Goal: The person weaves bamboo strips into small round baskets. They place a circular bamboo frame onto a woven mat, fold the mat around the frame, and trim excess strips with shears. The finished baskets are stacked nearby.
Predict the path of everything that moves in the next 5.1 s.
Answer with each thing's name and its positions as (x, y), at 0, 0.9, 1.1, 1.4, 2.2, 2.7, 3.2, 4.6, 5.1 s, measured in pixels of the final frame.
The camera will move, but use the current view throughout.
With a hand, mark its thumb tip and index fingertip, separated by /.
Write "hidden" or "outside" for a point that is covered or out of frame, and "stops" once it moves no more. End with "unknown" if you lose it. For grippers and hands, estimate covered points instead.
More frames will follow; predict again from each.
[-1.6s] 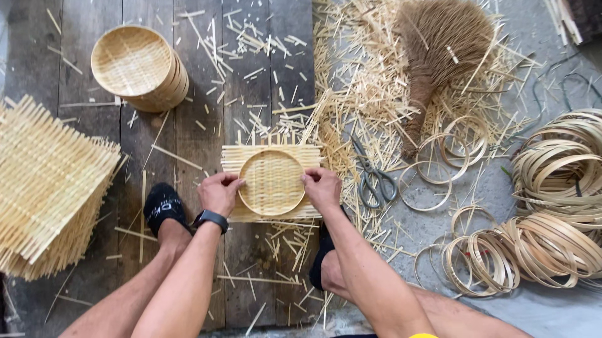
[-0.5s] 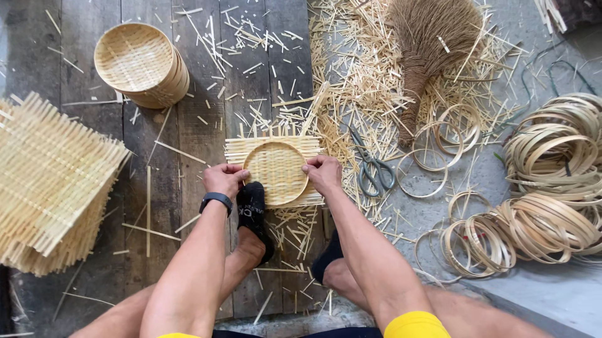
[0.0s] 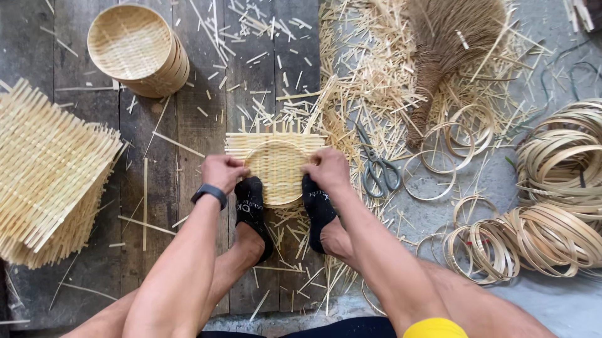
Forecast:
woven bamboo mat shaped into a basket: (276, 169) (281, 174) (279, 179) (276, 171) (289, 167) (297, 174) (297, 168) (296, 174) (297, 169)
metal shears: (374, 163) (374, 163) (374, 163) (374, 163) (370, 163) (374, 190) (346, 168) (334, 160) (333, 157)
left hand: (247, 169)/(243, 166) (278, 139)/(277, 140) (274, 139)/(274, 141) (278, 145)/(274, 135) (308, 189)/(293, 145) (299, 191)/(310, 151) (302, 194)/(295, 149) (295, 192)/(320, 172) (306, 190)/(302, 147)
right hand: (303, 167)/(311, 156) (281, 138)/(279, 135) (286, 139)/(282, 140) (311, 117)/(303, 122) (370, 185)/(384, 172) (363, 195)/(379, 199) (359, 173)/(363, 171) (343, 170)/(356, 160) (346, 169)/(355, 155)

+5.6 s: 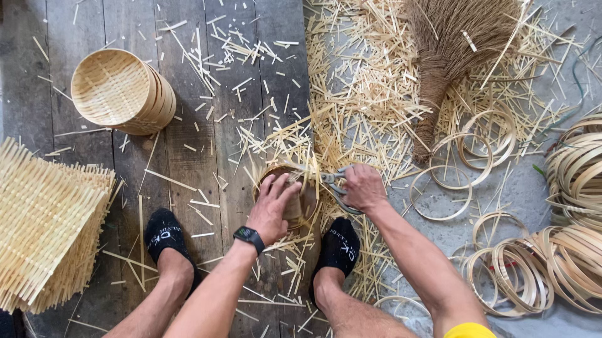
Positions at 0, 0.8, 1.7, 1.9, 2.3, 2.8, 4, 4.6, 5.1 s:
woven bamboo mat shaped into a basket: (287, 196) (286, 195) (286, 201) (288, 200) (292, 207) (298, 207) (286, 197) (275, 198) (250, 197)
bamboo hoop: hidden hidden hidden hidden (292, 206) (299, 206) (286, 197) (275, 199) (248, 197)
round wooden mold with block handle: (290, 198) (289, 195) (290, 200) (291, 199) (292, 208) (299, 208) (288, 197) (306, 211) (317, 222)
metal shears: (328, 179) (328, 180) (328, 183) (345, 178) (376, 173) stops
left hand: (285, 222)/(299, 181) (287, 215)/(293, 176) (291, 225)/(307, 202) (290, 210)/(290, 182) (282, 175)/(279, 173) (288, 171)/(283, 169) (270, 216)/(273, 213) (253, 180)/(262, 194) (282, 221)/(274, 201)
right hand: (349, 179)/(354, 178) (340, 191)/(351, 177) (342, 193)/(356, 180) (353, 185)/(365, 185) (343, 189)/(350, 177) (318, 189)/(321, 190) (309, 214)/(309, 214) (314, 213)/(310, 200) (334, 224)/(327, 210)

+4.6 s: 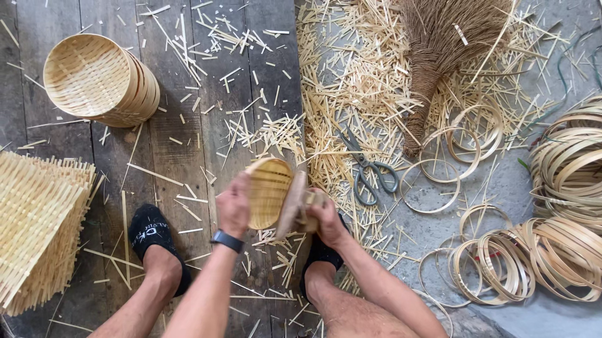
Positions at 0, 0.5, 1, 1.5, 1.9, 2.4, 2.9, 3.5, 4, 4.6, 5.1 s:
woven bamboo mat shaped into a basket: (266, 192) (239, 191) (90, 76) (83, 69) stops
bamboo hoop: (266, 192) (239, 191) (82, 75) (75, 68) hidden hidden hidden hidden hidden hidden hidden
round wooden mold with block handle: (297, 205) (309, 216) (313, 214) (315, 216) (259, 200) (272, 195) (276, 197) (274, 196) (268, 195) (257, 187) hidden
square woven bamboo mat: (28, 225) (28, 225) (28, 225) (28, 225) (28, 225) (28, 225) (28, 225) (28, 225) (28, 225) outside (257, 192)
left hand: (243, 174)/(253, 188) (273, 215)/(265, 195) (105, 122)/(115, 114) (96, 109)/(105, 100) (242, 187)/(248, 192) (206, 241)/(189, 231) (192, 244)/(172, 239) (187, 249)/(162, 242) (102, 216)/(48, 196) outside (258, 239)/(267, 217)
right hand: (306, 206)/(302, 194) (326, 218)/(318, 204) (335, 212)/(318, 215) (336, 212)/(320, 214) (274, 194)/(264, 180) (296, 193)/(294, 200) (300, 196)/(296, 204) (296, 200)/(292, 205) (290, 204)/(286, 207) (280, 202)/(278, 208) (295, 194)/(294, 185)

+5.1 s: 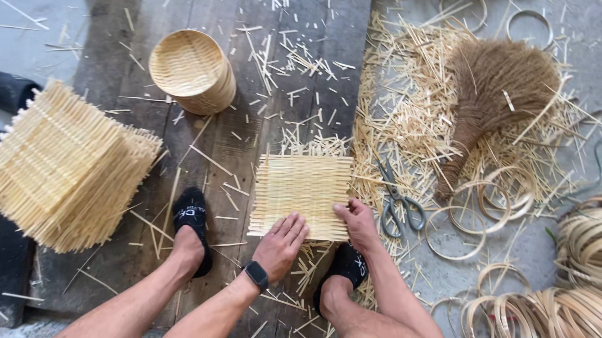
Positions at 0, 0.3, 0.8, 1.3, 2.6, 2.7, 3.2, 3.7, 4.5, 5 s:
square woven bamboo mat: (301, 197) (300, 197) (319, 190) (312, 206) (312, 205) (312, 206) (308, 199) (300, 201) (303, 197) (303, 191)
left hand: (294, 240)/(308, 221) (265, 204)/(247, 189) (287, 176)/(287, 165) (301, 178)/(303, 150) (300, 196)/(293, 161) (301, 195)/(294, 159) (283, 201)/(256, 184) (269, 203)/(265, 197) (295, 233)/(313, 204) (299, 230)/(317, 201)
right hand: (335, 208)/(334, 200) (331, 209)/(331, 205) (357, 200)/(377, 192) (321, 207)/(333, 155) (324, 190)/(322, 159) (325, 190)/(321, 159) (336, 214)/(353, 199) (330, 216)/(332, 209) (330, 214)/(334, 206) (338, 211)/(342, 204)

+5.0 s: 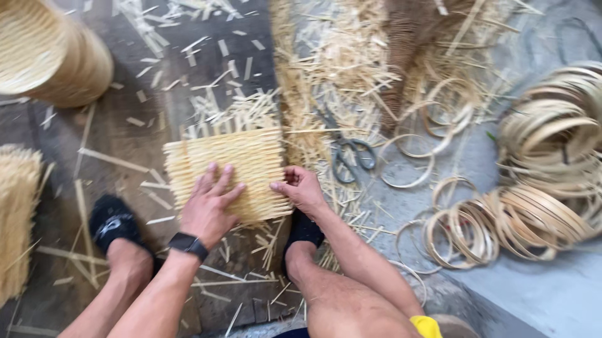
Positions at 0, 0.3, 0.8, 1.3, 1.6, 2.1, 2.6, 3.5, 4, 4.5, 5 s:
bamboo hoop: (406, 161) (409, 157) (350, 180) (207, 284) (190, 270) (190, 240) (210, 228) (214, 195) (220, 197) (218, 199) (211, 198)
left hand: (235, 220)/(246, 183) (239, 220)/(246, 181) (241, 146)/(264, 148) (169, 181)/(176, 206) (155, 169)/(163, 197) (151, 168)/(163, 189) (170, 172)/(177, 188) (190, 186)/(182, 179) (196, 187)/(188, 181) (190, 182)/(187, 181) (218, 153)/(219, 147)
right hand: (275, 185)/(278, 174) (378, 180)/(388, 168) (321, 220)/(305, 211) (270, 157)/(286, 194) (269, 148)/(278, 184) (277, 153)/(265, 177) (265, 153)/(270, 170) (263, 170)/(266, 164) (267, 172)/(267, 163) (267, 172)/(269, 165) (222, 218)/(207, 174)

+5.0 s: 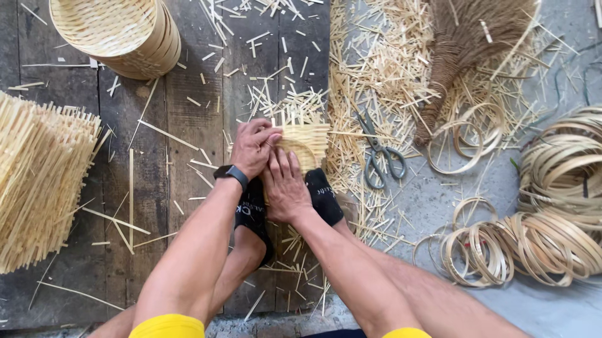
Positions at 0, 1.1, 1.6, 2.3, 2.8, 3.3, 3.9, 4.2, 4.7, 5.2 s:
round wooden mold with block handle: hidden hidden (293, 135) (298, 155) (304, 158) (307, 162) (314, 168) (320, 170) (314, 169) (320, 169)
metal shears: (378, 151) (378, 151) (378, 151) (389, 181) (391, 147) (349, 187) (355, 174) (351, 166) (348, 163) (347, 163)
square woven bamboo mat: (292, 160) (288, 159) (302, 158) (309, 148) (316, 152) (314, 157) (323, 163) (330, 165) stops
left hand: (279, 135)/(280, 130) (279, 120)/(279, 129) (287, 168)/(291, 158) (306, 173)/(297, 135) (309, 176)/(289, 138) (309, 181)/(293, 142) (318, 189)/(307, 150) (316, 192)/(322, 152) (303, 184)/(330, 157) (323, 192)/(320, 148)
right hand: (268, 198)/(266, 153) (317, 115)/(301, 121) (417, 172)/(421, 172) (389, 197)/(386, 188) (382, 158)/(388, 161) (337, 197)/(343, 207) (372, 184)/(375, 179) (362, 176)/(375, 168) (363, 171)/(369, 165) (361, 171)/(370, 165)

